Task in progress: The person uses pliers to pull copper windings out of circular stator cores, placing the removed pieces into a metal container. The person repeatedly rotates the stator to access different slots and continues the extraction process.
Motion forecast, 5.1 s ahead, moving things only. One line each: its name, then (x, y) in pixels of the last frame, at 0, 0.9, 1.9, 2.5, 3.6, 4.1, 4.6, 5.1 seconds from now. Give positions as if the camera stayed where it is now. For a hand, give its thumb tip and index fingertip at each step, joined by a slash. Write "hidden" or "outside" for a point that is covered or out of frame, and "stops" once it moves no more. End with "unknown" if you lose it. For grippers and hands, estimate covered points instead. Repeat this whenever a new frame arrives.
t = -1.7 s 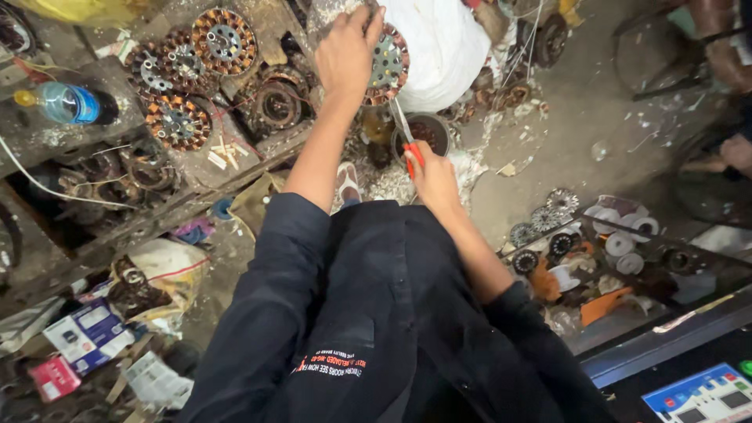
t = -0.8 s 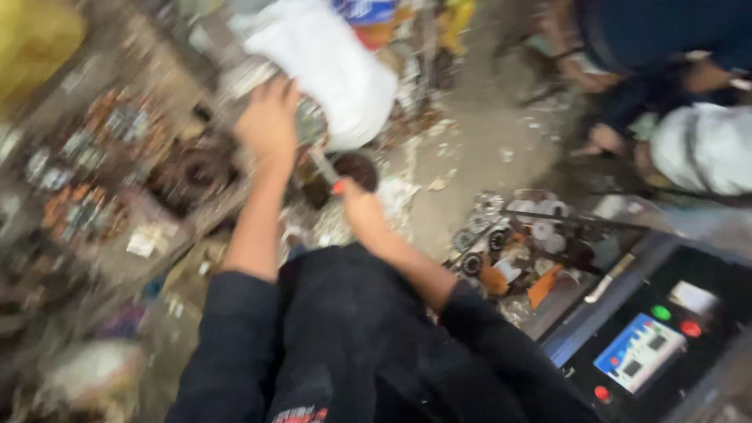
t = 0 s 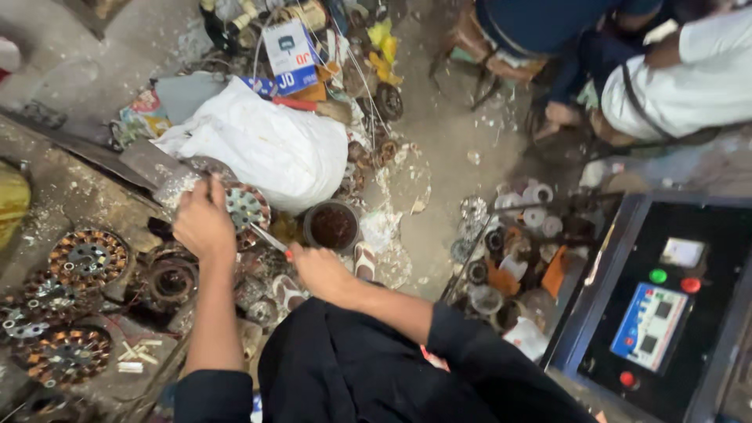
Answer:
red-handled pliers: (280, 246) (275, 249) (268, 236) (260, 233) (269, 252) (261, 238) (296, 233) (288, 234)
circular stator core with copper windings: (237, 211) (229, 212) (212, 208) (209, 212) (210, 208) (214, 202) (249, 203) (250, 199)
left hand: (217, 175)/(209, 185) (207, 179)/(199, 186) (188, 191)/(182, 197) (180, 188)/(173, 196) (173, 184)/(168, 189) (182, 181)/(173, 182) (250, 163)/(233, 165) (249, 159)/(231, 168)
right hand: (303, 265)/(299, 254) (278, 263)/(281, 256) (277, 250)/(282, 243) (270, 241)/(269, 231) (269, 246)/(273, 261) (264, 249)/(270, 249) (291, 245)/(297, 248) (300, 243)/(298, 233)

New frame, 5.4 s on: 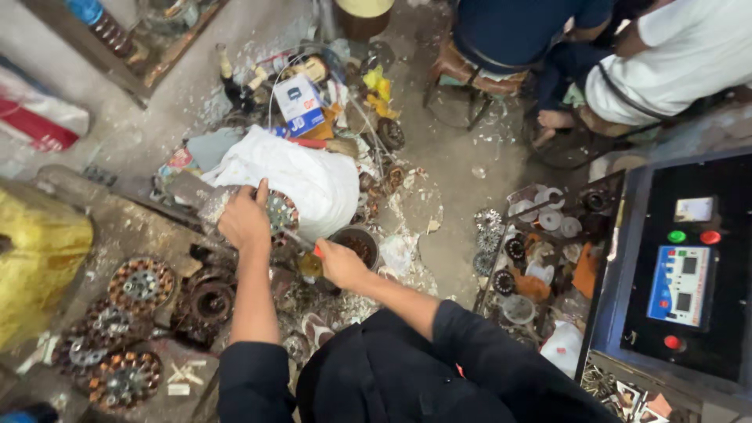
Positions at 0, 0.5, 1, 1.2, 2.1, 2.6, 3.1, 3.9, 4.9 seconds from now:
red-handled pliers: (311, 247) (351, 278) (366, 277) (322, 268) (293, 259) (288, 259) (304, 262) (318, 277) (289, 272)
circular stator core with copper windings: (271, 216) (261, 223) (250, 230) (252, 228) (249, 232) (248, 229) (255, 233) (246, 233) (249, 232)
right hand: (324, 260)/(319, 249) (365, 297)/(361, 284) (363, 283)/(364, 280) (326, 276)/(327, 273) (306, 267)/(309, 264) (301, 269)/(301, 261) (298, 268)/(301, 256) (319, 284)/(304, 282) (290, 280)/(290, 285)

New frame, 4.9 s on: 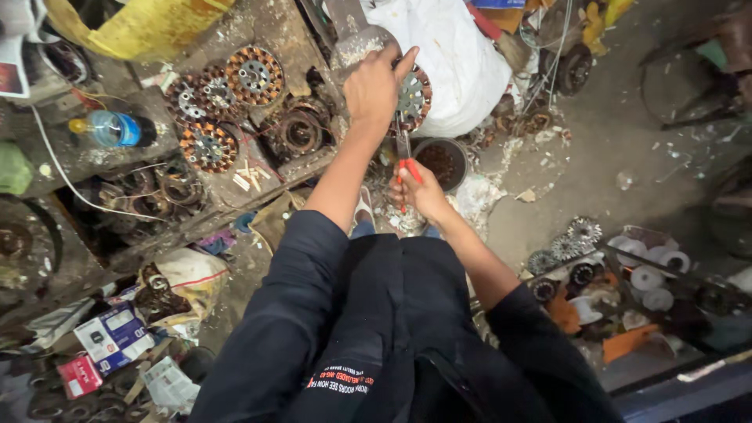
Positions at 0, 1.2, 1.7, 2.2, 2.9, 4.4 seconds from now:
red-handled pliers: (405, 161) (427, 133) (440, 184) (480, 226) (424, 150) (418, 155)
circular stator core with copper windings: (399, 98) (403, 79) (392, 79) (389, 89) (393, 93) (400, 99)
left hand: (415, 53)/(393, 62) (427, 40)/(408, 47) (400, 39)/(382, 44) (387, 60)/(373, 66) (408, 49)/(390, 54) (415, 48)/(402, 48)
right hand: (401, 169)/(397, 173) (435, 152)/(435, 139) (440, 188)/(440, 172) (473, 223)/(477, 218) (429, 168)/(432, 159) (414, 157)/(424, 152)

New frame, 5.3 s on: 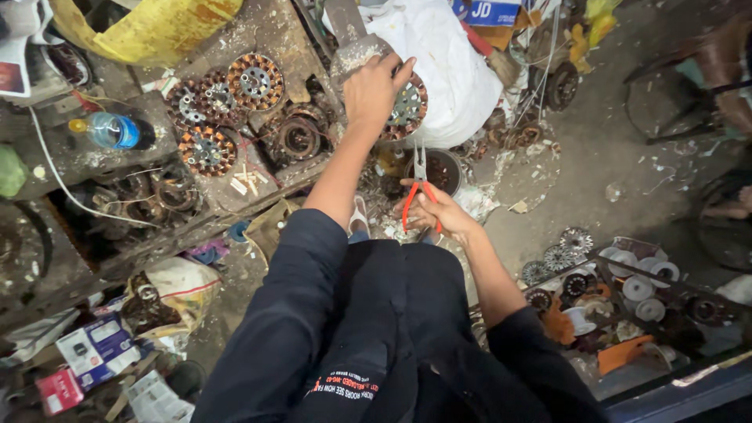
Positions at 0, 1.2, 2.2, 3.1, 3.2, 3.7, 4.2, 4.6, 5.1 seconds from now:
red-handled pliers: (421, 188) (411, 168) (436, 187) (462, 225) (455, 211) (425, 171) (428, 166) (428, 162) (422, 159)
circular stator core with copper windings: (396, 103) (400, 113) (394, 104) (394, 101) (394, 101) (395, 113) (398, 117) stops
right hand: (419, 195)/(404, 184) (405, 176)/(406, 180) (434, 191)/(439, 175) (457, 225)/(455, 222) (451, 214)/(450, 210) (427, 182)/(431, 172) (435, 182)/(435, 174) (439, 189)/(439, 178) (437, 189)/(437, 169)

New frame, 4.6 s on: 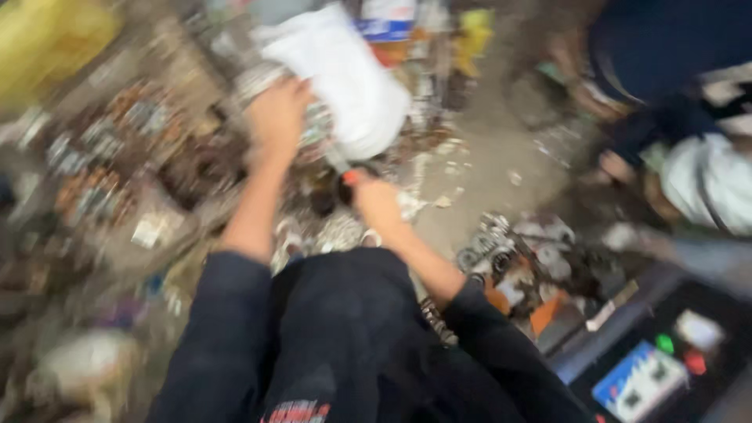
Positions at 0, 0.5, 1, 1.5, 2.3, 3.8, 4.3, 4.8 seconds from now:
red-handled pliers: (343, 169) (337, 168) (340, 170) (340, 169) (350, 198) (331, 182) (335, 177) (343, 183)
left hand: (310, 91)/(305, 89) (306, 90)/(293, 99) (304, 74)/(293, 80) (306, 84)/(297, 91) (308, 82)/(298, 92) (315, 89)/(302, 97) (319, 83)/(303, 94) (323, 86)/(308, 90)
right hand: (358, 194)/(356, 183) (356, 194)/(353, 175) (341, 195)/(343, 180) (343, 180)/(340, 175) (349, 201)/(338, 203) (328, 196)/(329, 195) (337, 191)/(341, 181) (341, 191)/(342, 191)

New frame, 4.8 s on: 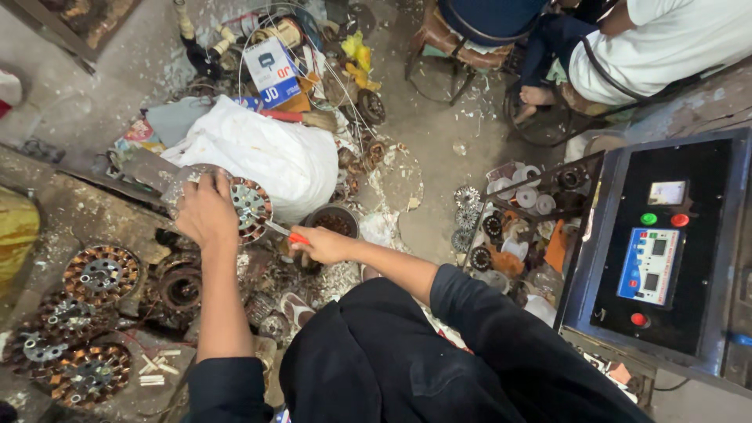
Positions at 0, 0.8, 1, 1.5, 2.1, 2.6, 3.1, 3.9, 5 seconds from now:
red-handled pliers: (290, 235) (294, 239) (291, 236) (298, 238) (381, 256) (365, 251) (346, 242) (289, 241) (286, 238)
circular stator core with copper windings: (240, 209) (248, 211) (244, 213) (235, 206) hidden hidden (228, 213) (231, 223) (240, 220)
left hand: (223, 165)/(212, 175) (243, 173)/(232, 188) (237, 169)/(226, 183) (219, 177)/(208, 185) unknown
right hand: (293, 243)/(293, 242) (304, 249)/(296, 235) (307, 242)/(298, 226) (310, 247)/(302, 233) (377, 266)/(378, 260) (367, 257)/(367, 255) (342, 247)/(341, 245) (305, 253)/(305, 246) (309, 250)/(303, 238)

